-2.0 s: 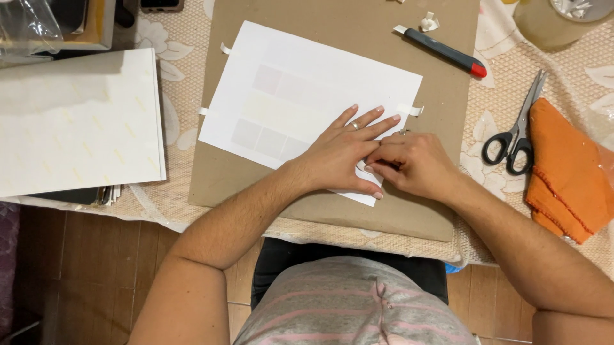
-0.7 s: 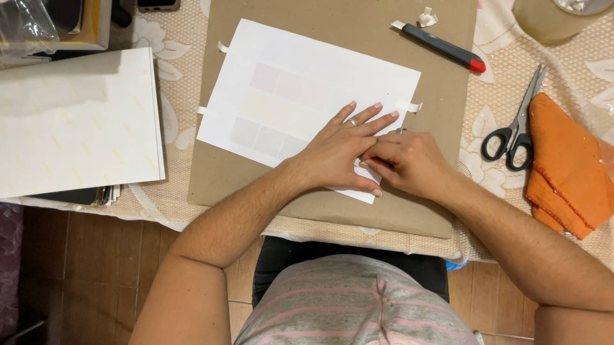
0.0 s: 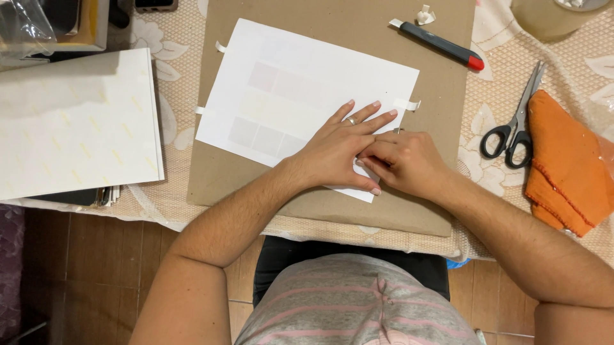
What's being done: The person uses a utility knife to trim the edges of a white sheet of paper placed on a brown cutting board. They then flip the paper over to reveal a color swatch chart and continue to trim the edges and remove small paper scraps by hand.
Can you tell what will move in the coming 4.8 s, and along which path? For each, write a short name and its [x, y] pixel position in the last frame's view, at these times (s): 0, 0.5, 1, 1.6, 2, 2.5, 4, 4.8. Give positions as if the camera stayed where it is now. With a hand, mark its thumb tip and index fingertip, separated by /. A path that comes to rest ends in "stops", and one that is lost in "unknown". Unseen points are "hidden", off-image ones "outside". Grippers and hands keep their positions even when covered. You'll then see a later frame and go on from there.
white paper sheet with faint color swatches: [306, 109] [308, 111] [309, 109] [303, 116] [297, 121] stops
small white tape strip: [360, 162] [376, 165] [440, 88] stops
small white tape strip: [408, 104] [408, 104] [408, 104] [405, 118] [400, 134] [387, 129] stops
left hand: [377, 195]/[379, 150] [378, 198]/[394, 132] [368, 173]/[387, 121] [400, 141]/[417, 87] [395, 152]/[411, 111] [395, 155]/[403, 116] [385, 128]/[376, 134] [375, 125]/[370, 131]
right hand: [364, 158]/[367, 157] [379, 157]/[378, 155] [441, 97]/[445, 108] [412, 122]/[415, 121] [408, 135]/[409, 133] [391, 125]/[392, 123] [401, 133]/[401, 131] [407, 132]/[411, 132]

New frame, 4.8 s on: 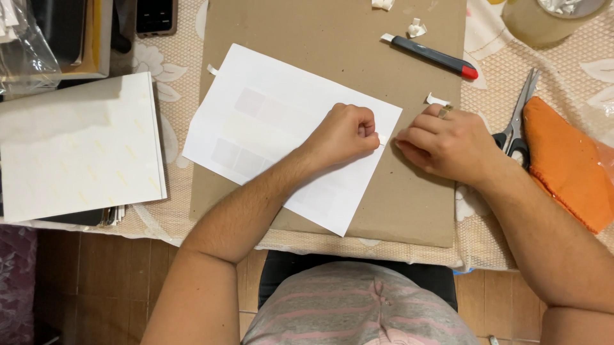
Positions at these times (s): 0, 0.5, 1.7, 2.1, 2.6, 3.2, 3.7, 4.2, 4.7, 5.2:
right hand: [404, 143]/[408, 143] [398, 146]/[397, 148] [396, 148]/[395, 145] [396, 152]/[394, 153] [396, 151]/[396, 149] [395, 152]/[399, 152] [395, 151]/[407, 158] [392, 150]/[403, 153] [390, 146]/[388, 141] [386, 148]/[393, 149]

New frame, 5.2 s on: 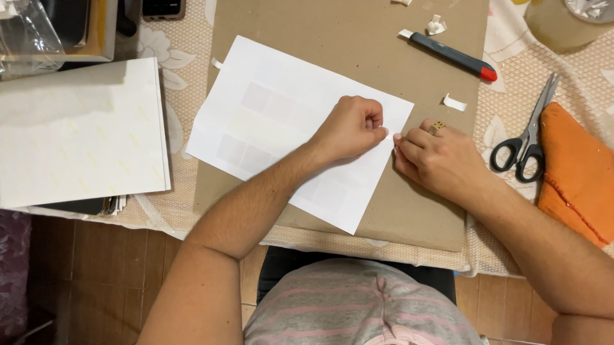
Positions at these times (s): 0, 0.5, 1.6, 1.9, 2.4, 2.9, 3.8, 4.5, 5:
small white tape strip: [390, 135] [389, 135] [389, 132] [369, 114] [404, 121] [410, 139] [450, 108] [458, 100] [458, 100]
left hand: [379, 130]/[374, 135] [373, 130]/[373, 135] [370, 128]/[373, 111] [351, 112]/[354, 96] [394, 118]/[369, 120] [399, 140]/[365, 134] [413, 146]/[373, 145] [312, 116]/[326, 76] [312, 115]/[326, 75]
right hand: [398, 148]/[405, 149] [398, 145]/[409, 151] [397, 145]/[410, 152] [398, 146]/[409, 153] [425, 123]/[423, 120] [457, 106]/[454, 113] [454, 101]/[474, 100] [469, 82]/[480, 87] [471, 82]/[481, 88]

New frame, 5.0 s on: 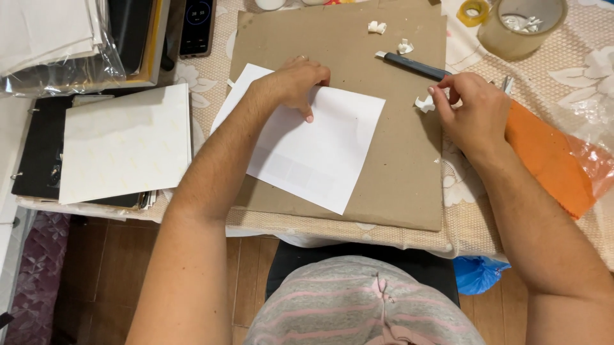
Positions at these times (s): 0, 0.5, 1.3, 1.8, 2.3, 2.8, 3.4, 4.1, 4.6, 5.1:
white paper sheet with faint color swatches: [296, 136] [300, 131] [309, 121] [302, 138] [299, 144] stops
small white tape strip: hidden [353, 124] [394, 123] [389, 127] [388, 133] [383, 128] [383, 127] [379, 129] stops
right hand: [436, 86]/[445, 90] [439, 86]/[436, 86] [397, 125]/[399, 101] [391, 133]/[388, 126] [395, 130]/[391, 129] [391, 135]/[390, 122] [389, 138]/[389, 110] [384, 145]/[394, 129] [384, 143]/[395, 130] [380, 142]/[384, 132]

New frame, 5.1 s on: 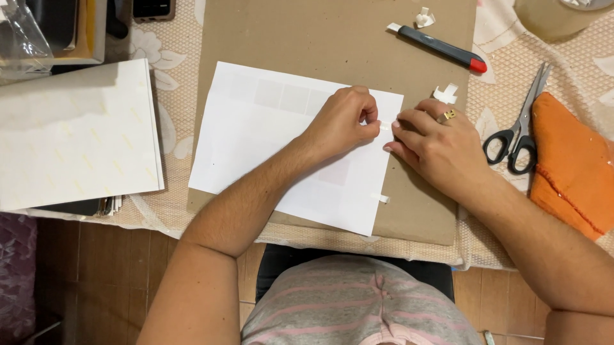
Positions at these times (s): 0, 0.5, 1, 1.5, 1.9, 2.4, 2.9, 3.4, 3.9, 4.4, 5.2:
small white tape strip: [385, 126] [375, 118] [373, 117] [370, 116] [367, 117] [366, 115] [364, 115] [346, 109] [390, 115] [397, 126] [444, 96]
left hand: [374, 125]/[368, 129] [365, 122]/[360, 125] [364, 116]/[360, 119] [360, 115]/[351, 122] [357, 113]/[348, 121] [352, 113]/[345, 120] [348, 113]/[343, 120] [340, 108]/[334, 112] [376, 115]/[344, 120] [384, 130]/[341, 120] [377, 118]/[350, 117]
right hand: [388, 140]/[393, 129] [389, 139]/[397, 128] [388, 129]/[387, 117] [381, 126]/[391, 125] [382, 124]/[394, 124] [385, 126]/[396, 126] [384, 127]/[395, 125] [389, 123]/[393, 124] [397, 128]/[395, 115] [418, 136]/[410, 101] [452, 109]/[452, 105]

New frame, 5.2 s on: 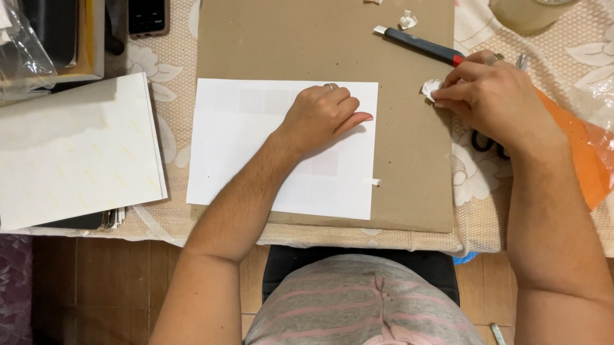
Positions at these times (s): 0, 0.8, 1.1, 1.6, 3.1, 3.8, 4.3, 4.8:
white paper sheet with faint color swatches: [283, 147] [293, 130] [292, 131] [291, 126] [289, 125] [285, 122] stops
small white tape strip: [374, 181] [376, 171] [372, 173] [370, 165] [361, 171] [364, 157] stops
left hand: [369, 114]/[343, 115] [374, 195]/[387, 122] [382, 187]/[380, 135] [370, 171]/[361, 172] [350, 170]/[342, 175] [355, 153]/[348, 159] stops
right hand: [439, 103]/[438, 98] [379, 177]/[381, 169] [372, 174]/[385, 159] [368, 166]/[396, 152] [375, 173]/[379, 169] [376, 164]/[379, 162] [375, 158]/[385, 155] [374, 158]/[385, 159]

